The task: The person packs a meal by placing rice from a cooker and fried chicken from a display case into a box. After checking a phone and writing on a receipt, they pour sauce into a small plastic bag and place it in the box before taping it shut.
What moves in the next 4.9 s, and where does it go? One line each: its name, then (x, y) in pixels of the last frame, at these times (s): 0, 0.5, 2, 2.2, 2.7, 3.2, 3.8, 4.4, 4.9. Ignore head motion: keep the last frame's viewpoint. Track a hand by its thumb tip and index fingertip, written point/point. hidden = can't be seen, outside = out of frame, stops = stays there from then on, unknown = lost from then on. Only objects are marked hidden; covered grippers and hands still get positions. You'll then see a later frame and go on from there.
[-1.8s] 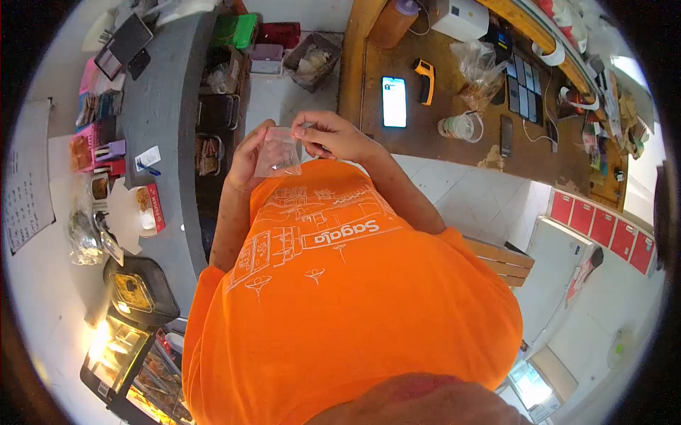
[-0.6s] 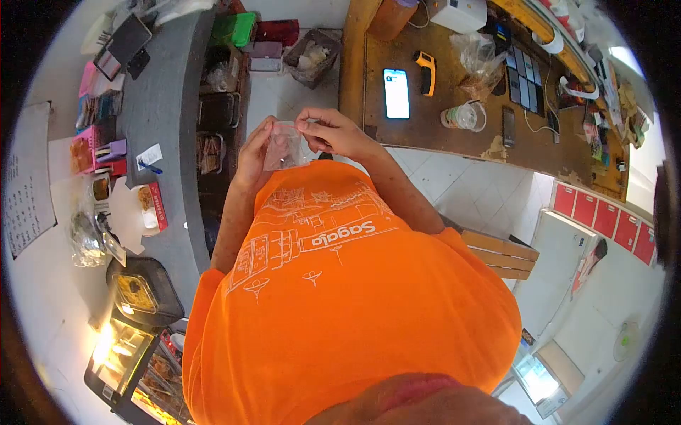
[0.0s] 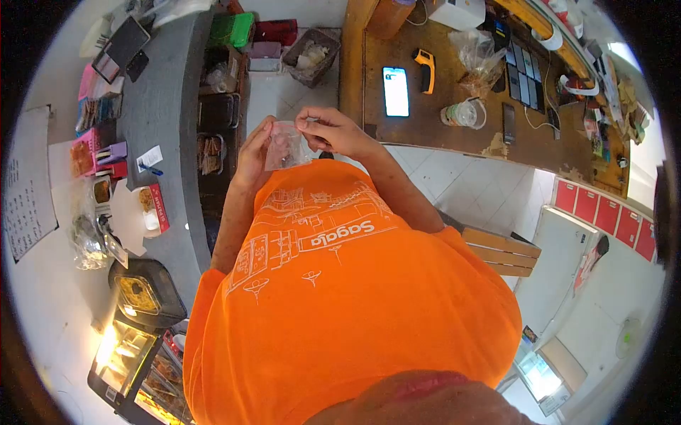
small clear plastic zip bag: (287, 147) (286, 147) (275, 157) (275, 159) (281, 156) (285, 155) (287, 156) (284, 158) (282, 164)
left hand: (268, 124)/(277, 131) (265, 124)/(275, 131) (260, 136)/(269, 142) (256, 136)/(267, 142) (258, 146)/(270, 141) (266, 144)/(274, 140) (262, 150)/(266, 131) (258, 151)/(261, 133) (253, 149)/(261, 133)
right hand: (299, 124)/(300, 134) (295, 124)/(297, 134) (292, 138)/(292, 146) (292, 137)/(293, 148) (293, 134)/(293, 145) (295, 132)/(296, 143) (297, 132)/(298, 143) (295, 132)/(298, 145) (288, 139)/(290, 151)

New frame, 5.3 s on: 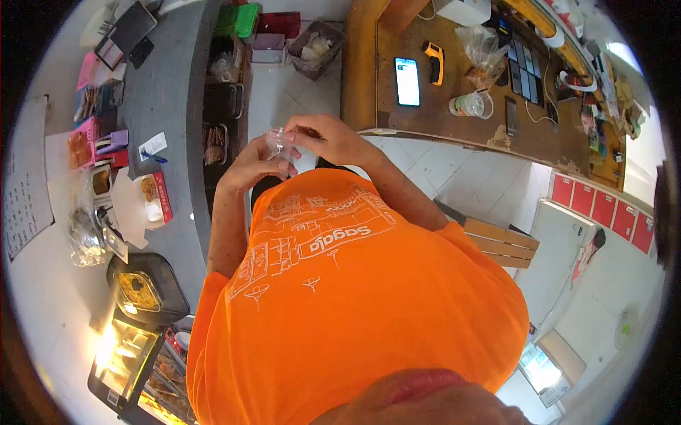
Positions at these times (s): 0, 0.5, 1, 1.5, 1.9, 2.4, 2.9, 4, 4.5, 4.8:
small clear plastic zip bag: (280, 147) (170, 191) (130, 258) (108, 248) (99, 231) (93, 215) (96, 213) (99, 189) (90, 202) (88, 196)
dark sauce ladle: hidden hidden (83, 207) (86, 188) (78, 189) (91, 170) (97, 167) (75, 184) (107, 166) (108, 164)
left hand: (284, 159)/(292, 136) (180, 197)/(177, 185) (131, 255)/(128, 246) (105, 249)/(105, 241) (95, 230)/(98, 228) (92, 212)/(93, 212) (95, 210)/(97, 210) (100, 185)/(99, 186) (88, 208)/(89, 202) (82, 205)/(84, 198)
right hand: (292, 142)/(290, 139) (332, 88)/(329, 91) (128, 162)/(132, 158) (104, 175)/(104, 167) (88, 182)/(88, 180) (92, 155)/(96, 155) (91, 143)/(97, 142) (63, 184)/(64, 184) (86, 161)/(89, 159) (85, 185)/(86, 184)

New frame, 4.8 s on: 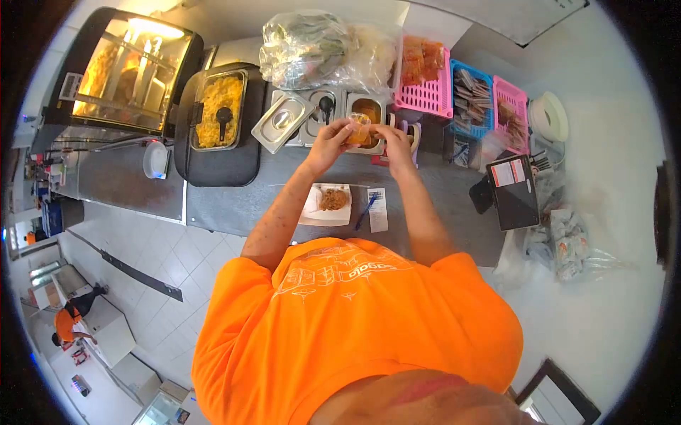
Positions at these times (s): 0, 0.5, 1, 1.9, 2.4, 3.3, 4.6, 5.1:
small clear plastic zip bag: (358, 132) (350, 158) (262, 208) (280, 269) (297, 280) (288, 241) (247, 255) (246, 259)
left hand: (350, 124)/(358, 122) (345, 165)/(350, 151) (268, 214)/(253, 198) (268, 281)/(270, 273) (291, 269)/(300, 262) (282, 232)/(285, 227) (227, 245)/(226, 241) (229, 251)/(229, 246)
right hand: (375, 131)/(375, 123) (372, 155)/(364, 151) (292, 210)/(287, 207) (293, 275)/(302, 277) (314, 296)/(316, 294) (292, 244)/(295, 240) (263, 259)/(262, 257) (256, 261)/(257, 260)

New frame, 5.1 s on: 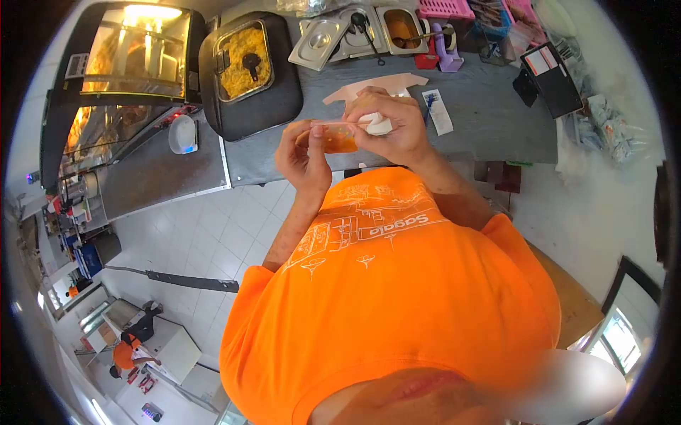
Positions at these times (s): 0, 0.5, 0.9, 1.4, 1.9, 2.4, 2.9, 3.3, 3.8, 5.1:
small clear plastic zip bag: (336, 137) (346, 124) (358, 115) (372, 123) (373, 126) (375, 130) (376, 133) hidden hidden hidden
white and red cardboard meal box: (376, 106) (376, 106) (376, 106) (376, 106) (380, 116) (380, 115) (383, 117) (382, 120) (386, 113) (381, 109)
left hand: (313, 128)/(311, 124) (333, 118)/(334, 115) (341, 110)/(345, 109) (359, 123)/(358, 120) (362, 123)/(362, 117) (364, 127)/(354, 117) (353, 121)/(353, 122) (358, 131)/(352, 118) (380, 140)/(388, 117) (389, 133)/(388, 109)
right hand: (354, 128)/(357, 120) (350, 122)/(355, 115) (369, 112)/(370, 106) (382, 114)/(378, 110) (405, 111)/(401, 104) (405, 105)/(408, 104) (410, 101)/(409, 102) (408, 109)/(410, 100) (417, 124)/(408, 117) (417, 101)/(416, 105)

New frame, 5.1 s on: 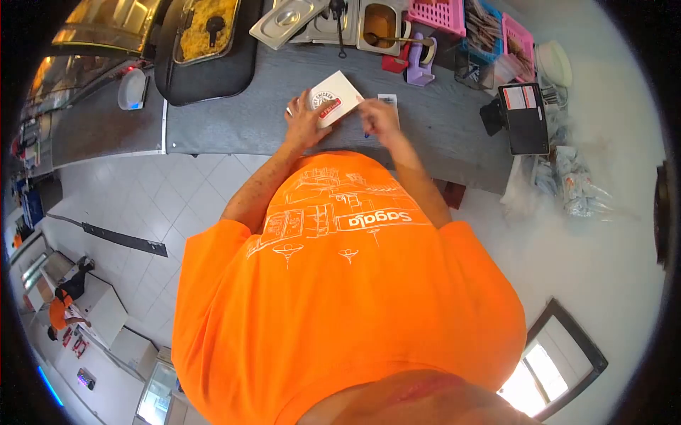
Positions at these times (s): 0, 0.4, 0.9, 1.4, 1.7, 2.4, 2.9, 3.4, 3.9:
white paper receipt: (389, 107) (389, 107) (384, 78) (335, 105) stops
left hand: (329, 128)/(335, 104) (315, 123)/(310, 97) (323, 107)/(309, 96) (334, 128)/(333, 106) (334, 129)/(333, 106) (336, 129)/(332, 105) (335, 130)/(331, 104) (337, 135)/(332, 104) (337, 137)/(331, 104)
right hand: (368, 102)/(366, 106) (334, 116)/(345, 123) (390, 94)/(389, 94) (376, 90)/(391, 90) (426, 71)/(425, 74) (321, 77)/(330, 81) (339, 85)/(335, 74) (425, 73)/(422, 74) (404, 102)/(403, 102)

